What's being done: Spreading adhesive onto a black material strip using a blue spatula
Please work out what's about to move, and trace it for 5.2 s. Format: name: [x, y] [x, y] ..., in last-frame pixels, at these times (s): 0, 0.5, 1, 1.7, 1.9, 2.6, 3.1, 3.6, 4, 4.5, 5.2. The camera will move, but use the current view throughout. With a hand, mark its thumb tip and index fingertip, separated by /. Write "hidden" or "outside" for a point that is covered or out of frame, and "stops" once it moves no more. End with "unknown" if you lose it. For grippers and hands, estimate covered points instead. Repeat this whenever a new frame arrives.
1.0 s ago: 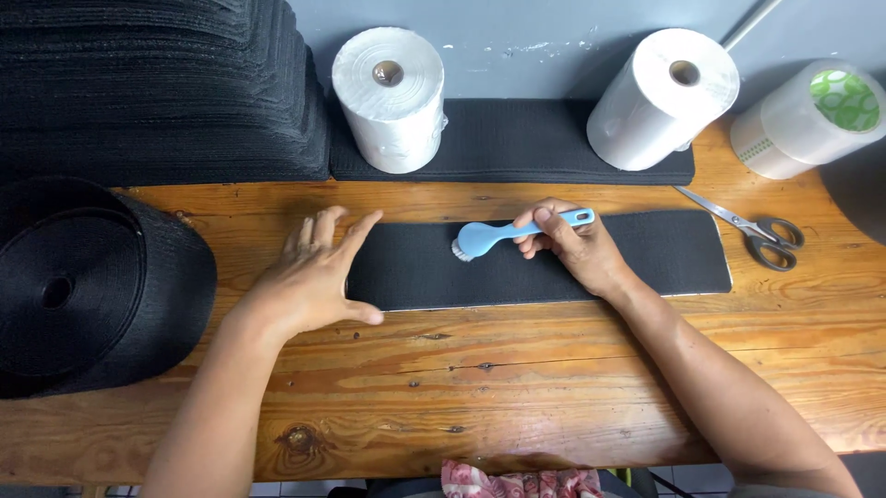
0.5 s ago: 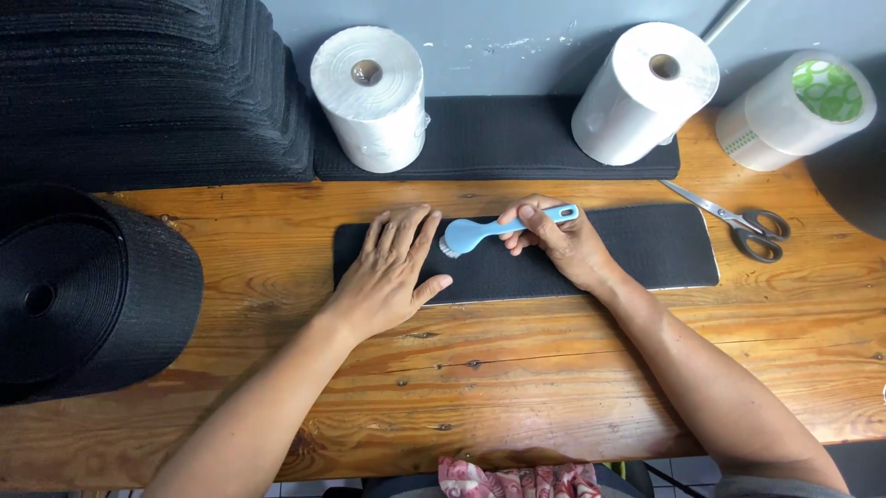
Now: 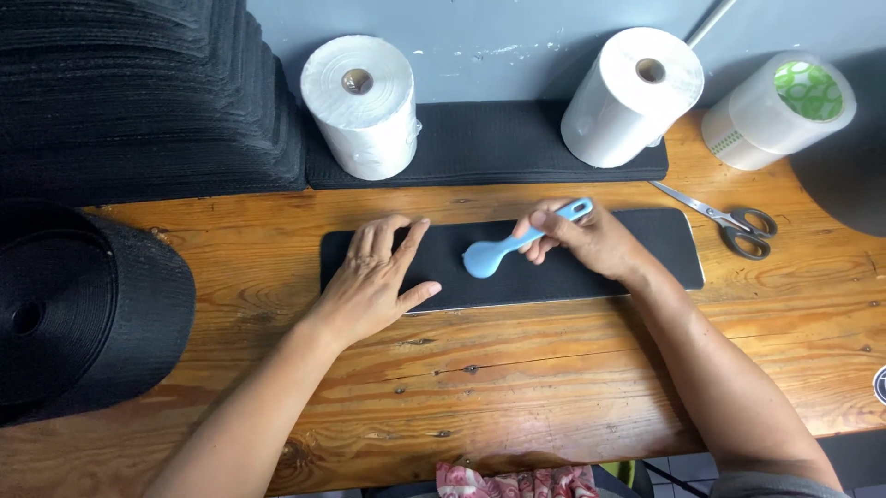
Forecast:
light blue long-handled brush: [521, 241] [526, 240] [537, 238] [551, 211] [532, 234] [514, 217] [490, 244] [588, 202] [607, 213] [612, 222] [594, 216]
black material strip: [512, 261] [498, 257] [490, 259] [481, 261] [481, 263] [483, 261] [482, 260] [469, 264] [454, 262] stops
left hand: [434, 287]/[426, 220] [423, 285]/[414, 219] [419, 286]/[409, 220] [411, 290]/[406, 221] [409, 290]/[405, 222] [409, 289]/[404, 220] [408, 288]/[404, 222] [394, 293]/[392, 224] [381, 292]/[381, 221] [374, 291]/[377, 221] [372, 292]/[376, 221]
right hand: [531, 215]/[517, 231] [537, 217]/[522, 233] [548, 213]/[533, 232] [564, 187]/[545, 201] [539, 211]/[524, 227] [531, 200]/[510, 210] [500, 231]/[483, 240] [601, 177]/[585, 193] [617, 187]/[601, 206] [624, 192]/[607, 208] [610, 204]/[588, 209]

